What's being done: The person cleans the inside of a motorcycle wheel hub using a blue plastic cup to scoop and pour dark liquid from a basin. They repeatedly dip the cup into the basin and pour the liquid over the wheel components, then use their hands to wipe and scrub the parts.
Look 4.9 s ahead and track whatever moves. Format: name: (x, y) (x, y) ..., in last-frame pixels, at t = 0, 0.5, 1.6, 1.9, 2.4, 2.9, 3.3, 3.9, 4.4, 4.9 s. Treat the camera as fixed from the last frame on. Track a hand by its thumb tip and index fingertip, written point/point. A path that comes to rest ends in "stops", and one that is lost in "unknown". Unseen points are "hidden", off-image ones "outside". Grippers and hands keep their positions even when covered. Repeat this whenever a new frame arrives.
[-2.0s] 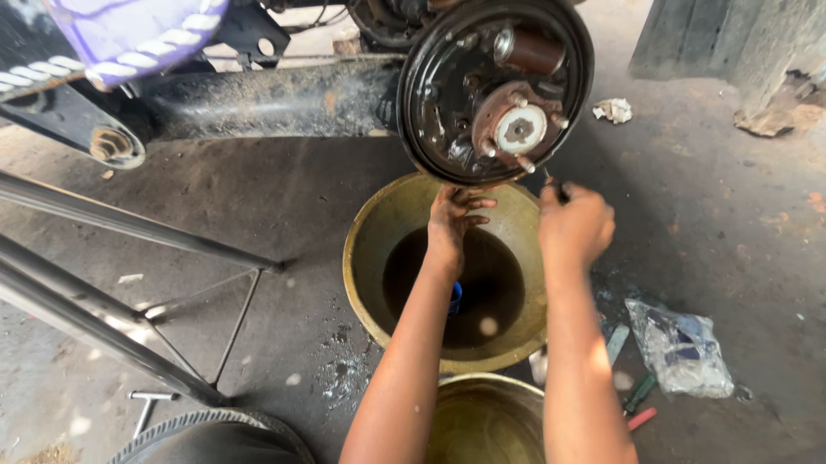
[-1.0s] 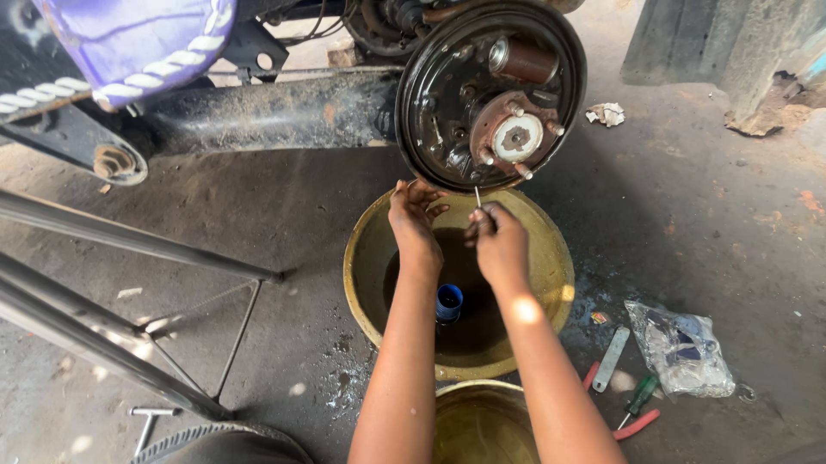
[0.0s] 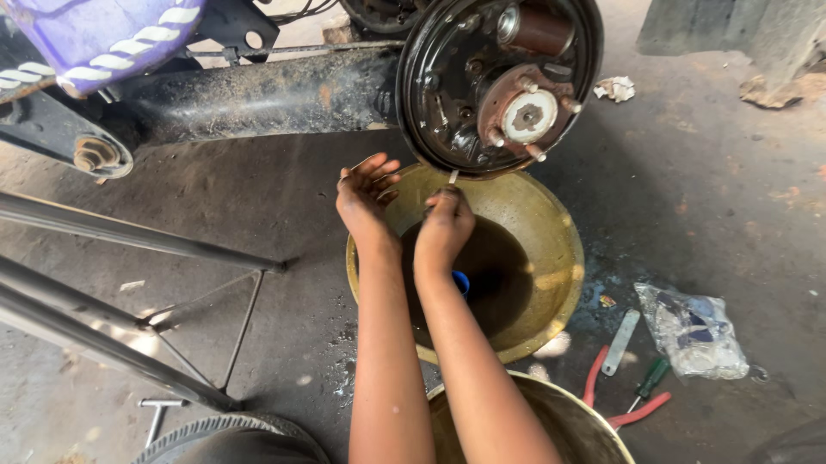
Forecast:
small metal scraper with dark green handle: (450, 186) (444, 190) (426, 172) (413, 174) (395, 184) (401, 205) (390, 209) (387, 217) (382, 184) hidden
left hand: (342, 171)/(381, 159) (322, 181)/(357, 164) (312, 182)/(342, 171) (302, 189)/(330, 176) (293, 195)/(321, 183) (300, 192)/(329, 179) (302, 192)/(330, 179) (299, 192)/(328, 179) (312, 182)/(332, 171) (446, 184)/(440, 186)
right hand: (448, 191)/(433, 204) (439, 188)/(427, 202) (421, 178)/(408, 187) (407, 180)/(392, 188) (396, 178)/(389, 208) (438, 176)/(413, 199) (434, 169)/(407, 201) (428, 168)/(404, 202) (388, 181)/(374, 205) (440, 202)/(416, 185)

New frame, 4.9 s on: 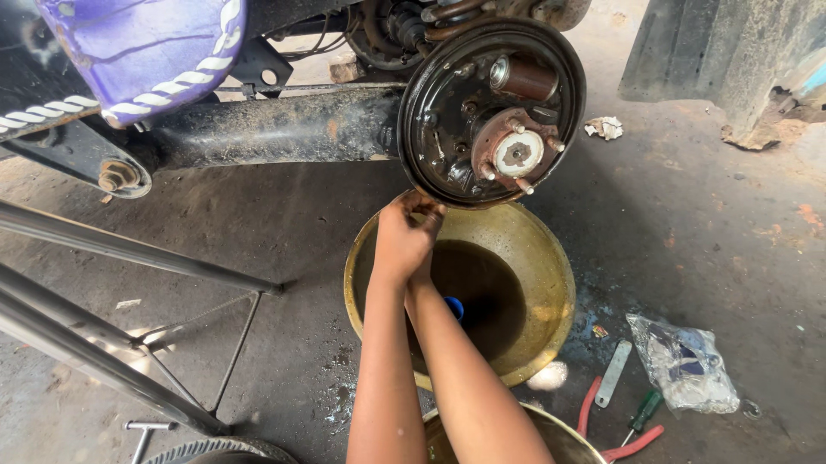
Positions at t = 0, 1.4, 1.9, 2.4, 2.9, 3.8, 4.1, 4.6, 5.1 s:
small metal scraper with dark green handle: hidden hidden hidden (550, 213) (555, 210) (569, 180) (564, 175) (567, 181) (575, 176)
right hand: (438, 223)/(415, 207) (399, 287)/(409, 290) (431, 264)/(430, 269) (543, 216)/(552, 214) (552, 209)/(553, 213) (566, 185)/(570, 183) (560, 187)/(559, 184) (562, 183)/(563, 183) (568, 174)/(569, 175)

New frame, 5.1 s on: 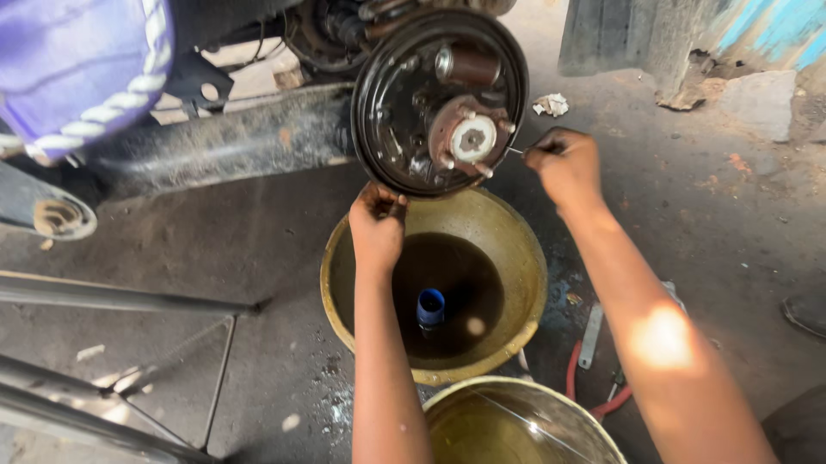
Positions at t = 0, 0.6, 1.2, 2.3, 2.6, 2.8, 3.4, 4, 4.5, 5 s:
small metal scraper with dark green handle: (529, 152) (513, 170) (513, 168) (493, 177) (488, 179) (495, 183) (460, 186) (485, 185) (476, 256) hidden
left hand: (403, 196)/(399, 204) (407, 195)/(402, 201) (406, 194)/(401, 199) (399, 192)/(395, 197) (403, 190)/(396, 197) (401, 190)/(394, 199) (402, 193)/(394, 199) (400, 195)/(394, 197) (399, 195)/(392, 200) (408, 254)/(394, 241)
right hand: (523, 151)/(524, 152) (508, 173)/(514, 168) (514, 171)/(511, 166) (511, 178)/(516, 180) (499, 195)/(498, 191) (498, 180)/(497, 182) (477, 203)/(468, 193) (486, 191)/(485, 186) (480, 264)/(471, 253) (436, 323)/(418, 268)

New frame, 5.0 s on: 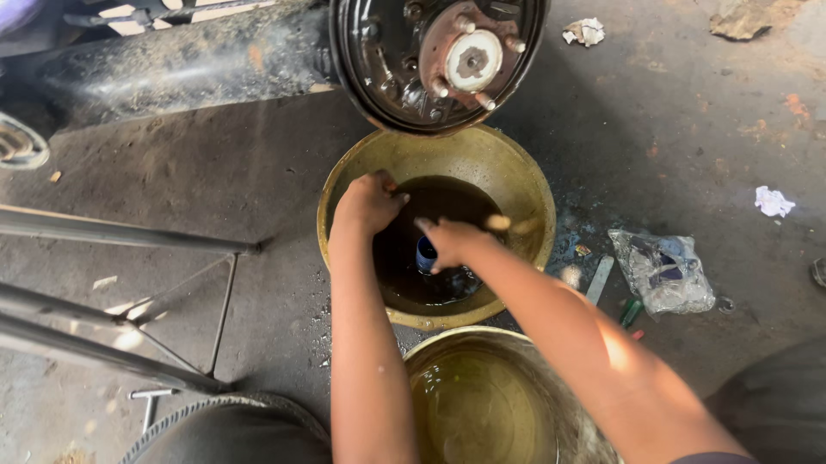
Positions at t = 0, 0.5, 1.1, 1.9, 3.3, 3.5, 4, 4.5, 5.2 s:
blue plastic cup: (426, 254) (422, 238) (472, 174) (518, 165) (516, 174) (515, 177) (500, 167) (515, 183) outside
left hand: (406, 200)/(392, 186) (399, 226)/(398, 195) (471, 210)/(473, 176) (451, 127)/(464, 134) (422, 139)/(431, 148) (435, 146)/(444, 156) (431, 164)/(438, 148) (392, 112)/(391, 134) (377, 121)/(396, 122)
right hand: (435, 274)/(419, 216) (426, 249)/(424, 218) (462, 195)/(472, 157) (492, 162)/(527, 151) (493, 174)/(528, 154) (494, 178)/(528, 155) (475, 171)/(508, 151) (496, 191)/(519, 160) (519, 26)/outside

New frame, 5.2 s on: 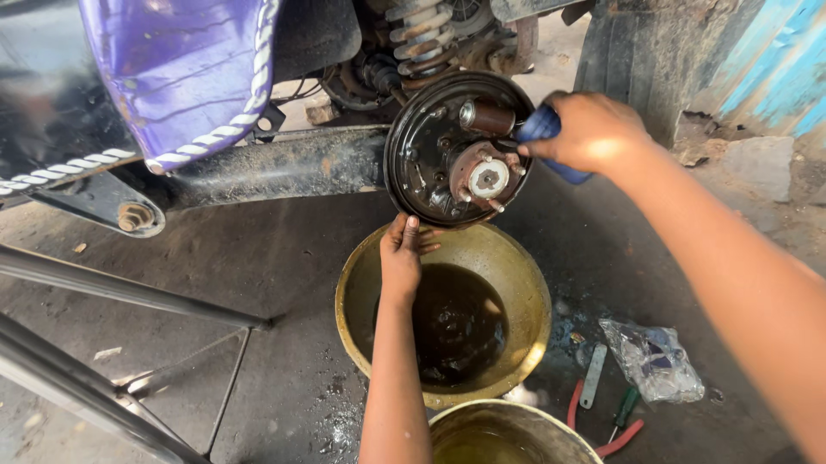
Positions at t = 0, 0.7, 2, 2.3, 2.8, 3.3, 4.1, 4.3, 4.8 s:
blue plastic cup: (552, 139) outside (555, 326) (578, 251) (580, 264) (549, 221) (544, 256) (520, 277) (494, 262)
left hand: (413, 217)/(427, 219) (422, 218)/(434, 218) (421, 222)/(439, 233) (434, 196)/(424, 205) (465, 188)/(453, 165) (490, 182)/(456, 159) (442, 254)/(451, 250) (502, 323)/(481, 274) (501, 302)/(482, 267)
right hand: (525, 160)/(550, 129) outside (563, 359)/(556, 294) (567, 247)/(564, 215) (563, 255)/(561, 238) (512, 202)/(546, 195) (537, 272)/(540, 236) (510, 281)/(516, 249) (487, 289)/(484, 244)

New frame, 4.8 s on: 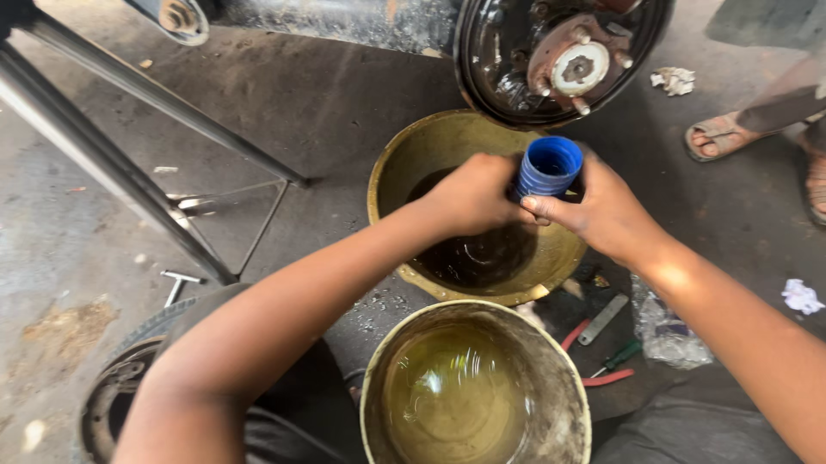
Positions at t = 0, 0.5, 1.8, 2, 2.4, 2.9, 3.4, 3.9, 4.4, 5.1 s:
blue plastic cup: (547, 175) (593, 218) (720, 46) (723, 97) (751, 107) (765, 98) (740, 150) (668, 187) (622, 191) (566, 243)
left hand: (539, 222)/(530, 178) (486, 76)/(491, 47) outside outside (502, 40)/outside (498, 92)/(479, 16) (425, 83)/(431, 103) (417, 121)/(420, 131) (464, 57)/(451, 60) (450, 115)/(459, 109)
right hand: (528, 204)/(543, 152) (572, 232)/(593, 199) (690, 39)/(713, 15) (705, 90)/(724, 80) (741, 102)/(757, 84) (759, 89)/(763, 57) (728, 151)/(736, 126) (650, 199)/(664, 162) (606, 207)/(604, 167) (554, 257)/(547, 220)

